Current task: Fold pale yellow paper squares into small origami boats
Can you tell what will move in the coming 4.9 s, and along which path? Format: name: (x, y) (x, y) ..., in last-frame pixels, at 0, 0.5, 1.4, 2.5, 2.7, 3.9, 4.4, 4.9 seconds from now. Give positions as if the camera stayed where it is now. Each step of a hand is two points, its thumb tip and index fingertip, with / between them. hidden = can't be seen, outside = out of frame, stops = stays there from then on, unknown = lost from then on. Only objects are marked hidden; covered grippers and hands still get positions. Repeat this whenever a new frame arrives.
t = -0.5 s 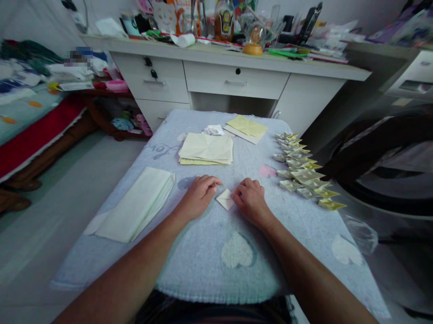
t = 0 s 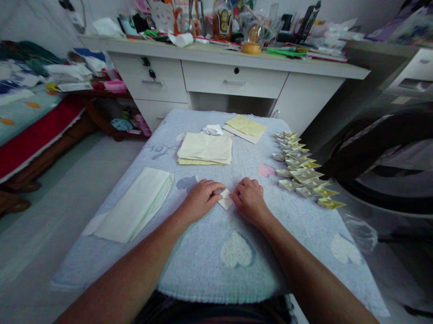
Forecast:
left hand: (220, 196)/(227, 191) (220, 195)/(225, 193) (221, 199)/(221, 200) (223, 199)/(221, 203) (223, 199)/(221, 203) (221, 195)/(217, 198) (219, 194)/(215, 197) (220, 195)/(229, 194)
right hand: (231, 193)/(234, 197) (229, 194)/(235, 198) (227, 199)/(228, 192) (226, 198)/(227, 196) (225, 199)/(226, 199) (231, 194)/(234, 199) stops

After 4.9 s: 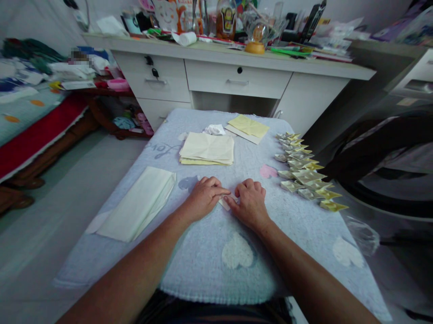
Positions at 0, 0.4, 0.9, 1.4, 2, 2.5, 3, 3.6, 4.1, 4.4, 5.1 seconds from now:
small folded pale yellow paper: (227, 201) (227, 201) (228, 199) (226, 200) (231, 189) (226, 191) (227, 200) stops
left hand: (221, 195)/(231, 194) (221, 195)/(231, 194) (219, 195)/(229, 185) (223, 196)/(228, 186) (225, 188)/(222, 185) (226, 194)/(226, 193) (219, 200)/(225, 201) (225, 206)/(225, 209) (225, 205)/(222, 209) (224, 201)/(222, 207) (223, 202)/(221, 206)
right hand: (226, 196)/(236, 196) (233, 197)/(237, 191) (241, 193)/(239, 193) (231, 199)/(235, 198) (224, 196)/(226, 198) (232, 198)/(231, 195) (240, 202)/(229, 201) (235, 205)/(233, 206) (232, 204)/(231, 205) (230, 202)/(231, 204) (235, 204)/(236, 203)

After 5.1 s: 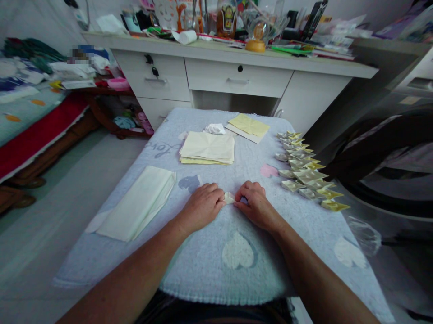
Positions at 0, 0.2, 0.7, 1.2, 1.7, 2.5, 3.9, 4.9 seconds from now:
left hand: (224, 202)/(221, 205) (224, 202)/(221, 205) (224, 199)/(221, 204) (223, 200)/(219, 204) (223, 200)/(222, 196) (224, 200)/(228, 197) (226, 195)/(224, 192) (224, 193)/(225, 193)
right hand: (236, 203)/(236, 203) (235, 202)/(235, 203) (234, 199)/(235, 201) (233, 196)/(235, 200) (234, 197)/(235, 195) (232, 199)/(232, 199) (236, 197)/(238, 193) (235, 195)/(237, 191)

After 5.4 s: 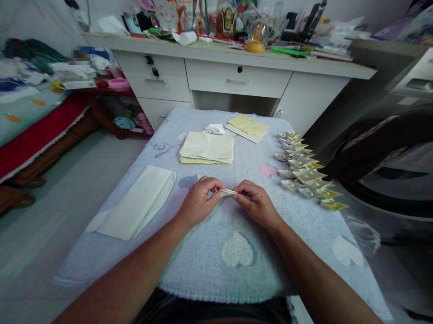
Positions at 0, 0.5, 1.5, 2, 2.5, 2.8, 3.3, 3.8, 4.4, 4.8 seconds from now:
left hand: (224, 192)/(224, 193) (227, 196)/(227, 194) (231, 199)/(228, 197) (229, 200)/(223, 203) (229, 201)/(218, 206) (228, 199)/(217, 204) (229, 198)/(221, 205) (226, 198)/(217, 204) (225, 196)/(217, 203) (228, 194)/(226, 180)
right hand: (233, 195)/(232, 198) (233, 195)/(234, 200) (231, 195)/(234, 200) (230, 199)/(232, 202) (230, 199)/(233, 203) (233, 195)/(239, 202) (232, 197)/(236, 204) (235, 194)/(241, 201) (236, 194)/(242, 205) (237, 189)/(237, 203)

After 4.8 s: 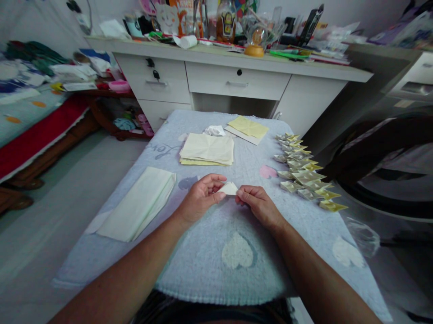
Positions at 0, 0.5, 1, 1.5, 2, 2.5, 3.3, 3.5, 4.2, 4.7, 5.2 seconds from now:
small folded pale yellow paper: (229, 189) (228, 192) (226, 191) (225, 190) (225, 191) (228, 191) (227, 190) (224, 189) (228, 194) (229, 195) (226, 199)
left hand: (228, 195)/(226, 181) (225, 188)/(226, 186) (229, 193)/(229, 186) (229, 199)/(234, 184) (228, 200)/(230, 182) (226, 197)/(224, 193) (225, 191)/(223, 187) (229, 196)/(221, 187) (232, 201)/(229, 194) stops
right hand: (237, 191)/(237, 204) (228, 202)/(231, 185) (227, 202)/(227, 194) (228, 198)/(230, 195) (229, 197)/(231, 195) (232, 198)/(233, 193) (236, 199)/(227, 192) (235, 201)/(223, 194) (231, 196)/(233, 198) (232, 197)/(234, 199) (232, 201)/(228, 201)

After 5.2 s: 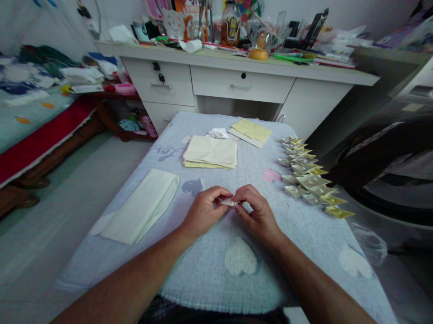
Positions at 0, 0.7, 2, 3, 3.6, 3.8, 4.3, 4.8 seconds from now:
left hand: (229, 204)/(233, 198) (225, 204)/(230, 194) (234, 206)/(230, 211) (235, 202)/(233, 203) (229, 195)/(226, 193) (228, 199)/(229, 202) (226, 203)/(230, 203) (225, 208)/(230, 202)

